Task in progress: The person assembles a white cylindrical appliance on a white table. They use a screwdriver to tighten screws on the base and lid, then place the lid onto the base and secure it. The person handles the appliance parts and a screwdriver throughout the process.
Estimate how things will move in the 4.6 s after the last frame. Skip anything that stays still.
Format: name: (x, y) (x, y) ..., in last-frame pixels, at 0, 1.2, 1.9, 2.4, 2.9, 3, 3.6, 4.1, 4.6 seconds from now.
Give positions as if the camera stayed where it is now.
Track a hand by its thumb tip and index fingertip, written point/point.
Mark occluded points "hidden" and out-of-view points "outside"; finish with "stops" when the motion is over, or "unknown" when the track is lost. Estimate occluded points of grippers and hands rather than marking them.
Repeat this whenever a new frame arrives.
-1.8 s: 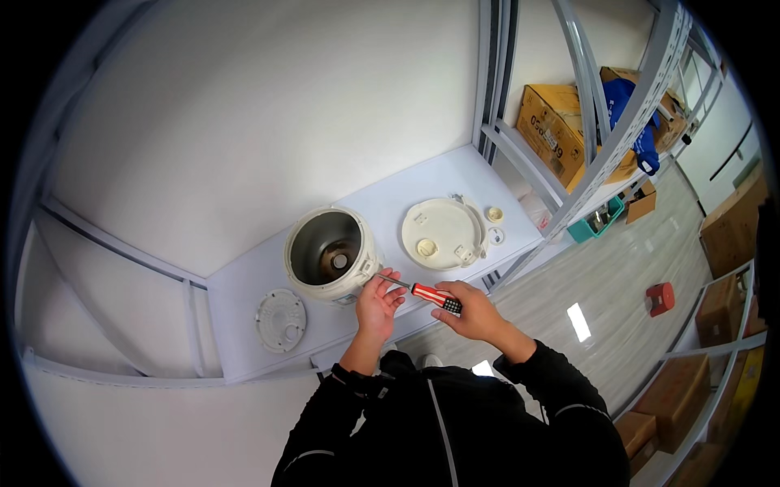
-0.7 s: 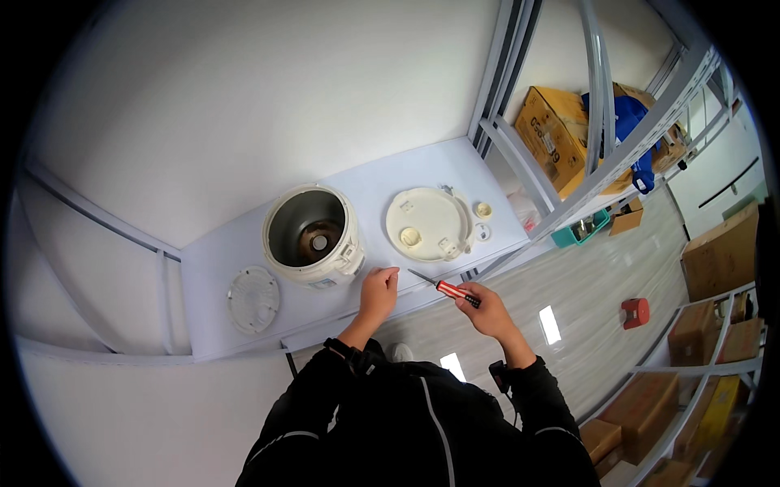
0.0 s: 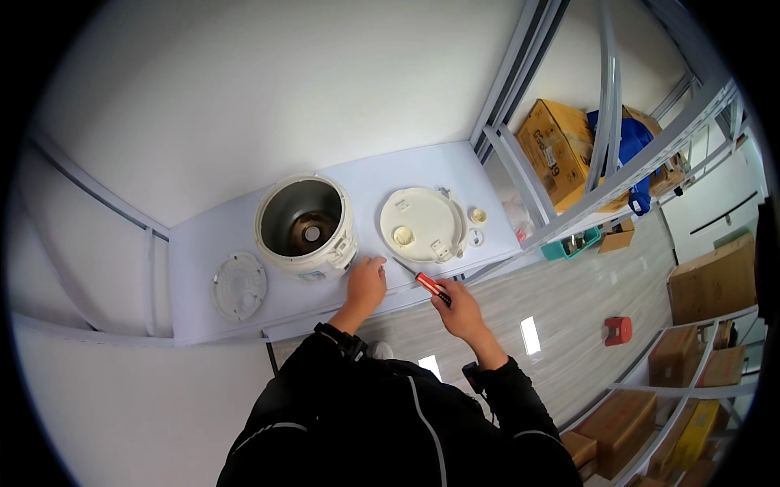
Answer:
red flag-pattern screwdriver: (425, 281) (382, 251) stops
white cylindrical cooker body: (306, 228) (306, 225) (302, 221) (296, 225) (297, 226) (296, 226) stops
small white hinge cover: (345, 252) (345, 252) (333, 258) (330, 267) (332, 271) (331, 271) (358, 275) stops
left hand: (382, 271)/(383, 263) (338, 267)/(327, 239) (324, 272)/(318, 241) (308, 279)/(309, 247) (303, 277)/(309, 249) (304, 277)/(309, 249) (286, 280)/(294, 260) (284, 282)/(293, 260) (307, 280)/(302, 259)
right hand: (434, 299)/(439, 282) (388, 277)/(391, 253) (326, 280)/(340, 237) (313, 282)/(339, 245) (312, 280)/(341, 252) (310, 280)/(340, 251) (348, 289)/(372, 268) (348, 264)/(365, 253) (322, 237)/(329, 221)

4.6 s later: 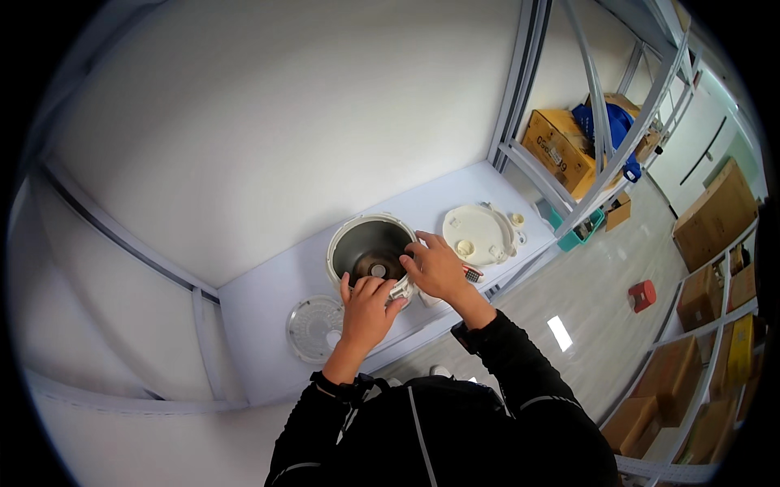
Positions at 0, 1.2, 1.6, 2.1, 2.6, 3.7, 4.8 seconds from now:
red flag-pattern screwdriver: (467, 272) hidden hidden hidden (452, 268) (446, 235) (392, 256)
white plastic rim ring: (372, 254) (381, 287) (376, 281) (377, 261) stops
left hand: (403, 301)/(393, 283) (366, 317)/(320, 314) (364, 320)/(323, 312) (379, 307)/(369, 293) (398, 303)/(389, 294) (399, 300)/(385, 293) (414, 307)/(388, 300)
right hand: (406, 260)/(408, 245) (428, 279)/(433, 249) (430, 285)/(435, 251) (431, 265)/(428, 249) (465, 282)/(468, 270) (458, 235)/(463, 207) (389, 262)/(393, 240)

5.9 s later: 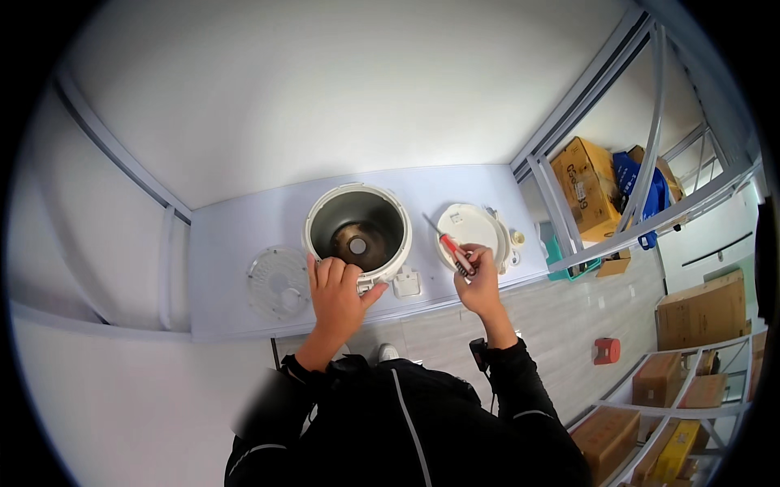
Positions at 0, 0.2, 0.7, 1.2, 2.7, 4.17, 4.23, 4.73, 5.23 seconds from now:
red flag-pattern screwdriver: (450, 246) (450, 262) stops
small white hinge cover: (406, 284) (406, 284) (406, 284) (406, 284) (377, 287) (375, 281) stops
left hand: (383, 287)/(358, 276) (385, 282)/(359, 275) (383, 276)/(357, 275) (384, 278)/(358, 275) (376, 296)/(372, 261) stops
right hand: (456, 272)/(470, 257) (453, 290)/(461, 275) (438, 289)/(442, 278) (413, 297)/(417, 277) (384, 295)/(383, 285) (380, 286)/(384, 280) (380, 286)/(384, 279) (378, 283)/(380, 268) (382, 281)/(378, 264)

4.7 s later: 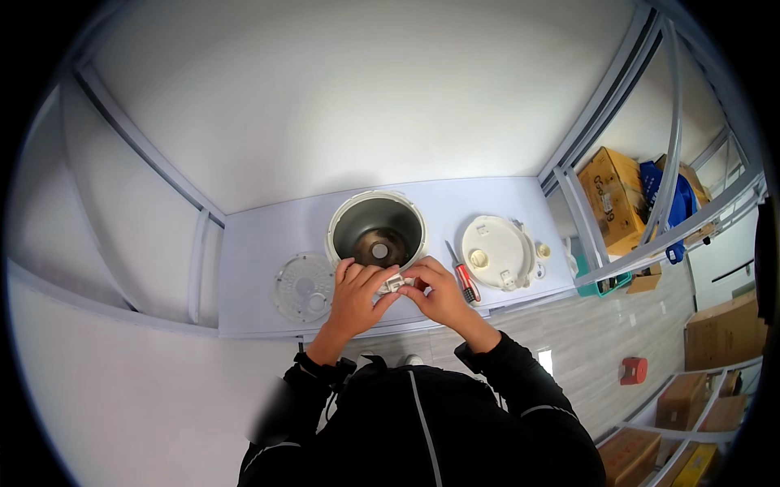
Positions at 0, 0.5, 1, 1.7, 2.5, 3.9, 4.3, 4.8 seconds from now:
red flag-pattern screwdriver: (463, 274) (463, 274) (463, 274) (479, 274) (486, 277) (502, 312) stops
tiny metal screw: hidden hidden hidden hidden (437, 305) (421, 284) (420, 280) (417, 278)
left hand: (398, 292)/(396, 268) (397, 291)/(395, 266) (397, 291)/(395, 267) (399, 294)/(392, 264) (444, 308)/(443, 296) (413, 281)/(415, 279) stops
right hand: (400, 291)/(403, 276) (404, 289)/(401, 272) (410, 284)/(403, 257) (469, 300)/(476, 291) (469, 298)/(477, 287) (501, 317)/(498, 298) (499, 318)/(500, 296) (494, 328)/(496, 306)

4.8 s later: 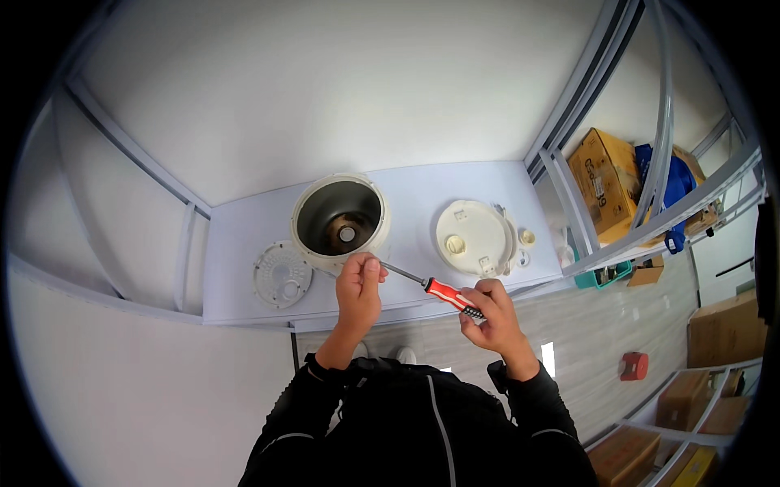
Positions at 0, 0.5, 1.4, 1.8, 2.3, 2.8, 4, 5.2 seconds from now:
red flag-pattern screwdriver: (441, 291) (442, 304) (398, 321) (387, 322) stops
tiny metal screw: (379, 262) (386, 274) (370, 281) hidden hidden hidden hidden hidden
left hand: (372, 259)/(378, 260) (378, 267)/(385, 270) (368, 273)/(375, 277) (370, 276)/(377, 275) (371, 284)/(380, 282) (377, 283)/(383, 289) (380, 282)/(388, 287) (391, 301)/(394, 304)
right hand: (462, 315)/(461, 291) (463, 324)/(460, 297) (404, 355)/(409, 326) (389, 353)/(401, 326) (381, 350)/(403, 323) (383, 347)/(398, 330) (392, 335)/(404, 320) (385, 340)/(397, 325)

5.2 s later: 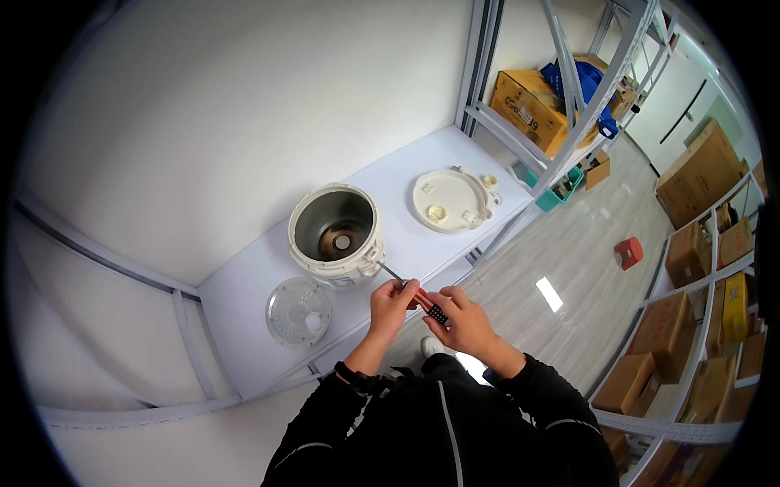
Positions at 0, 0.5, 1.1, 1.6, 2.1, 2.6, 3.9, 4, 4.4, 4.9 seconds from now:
red flag-pattern screwdriver: (417, 295) (417, 293) (418, 297) (441, 291) (397, 280) (351, 319) (295, 271) (301, 260) (343, 212) (364, 194)
round silver inner lid: (297, 313) (297, 313) (297, 313) (297, 313) (297, 313) (297, 313) (254, 288) (259, 276) (299, 232) (328, 230)
left hand: (410, 282)/(413, 286) (411, 285)/(415, 285) (411, 287)/(415, 279) (436, 300)/(432, 281) (339, 333)/(332, 332) (289, 332)/(268, 327) (241, 315)/(229, 303) (242, 306)/(229, 294) (275, 277)/(262, 267) (309, 277)/(292, 268)
right hand: (429, 312)/(432, 293) (424, 313)/(428, 290) (423, 320)/(428, 290) (445, 306)/(447, 296) (392, 294)/(388, 285) (362, 325)/(346, 317) (297, 282)/(292, 267) (303, 270)/(296, 254) (343, 222)/(333, 209) (360, 207)/(351, 195)

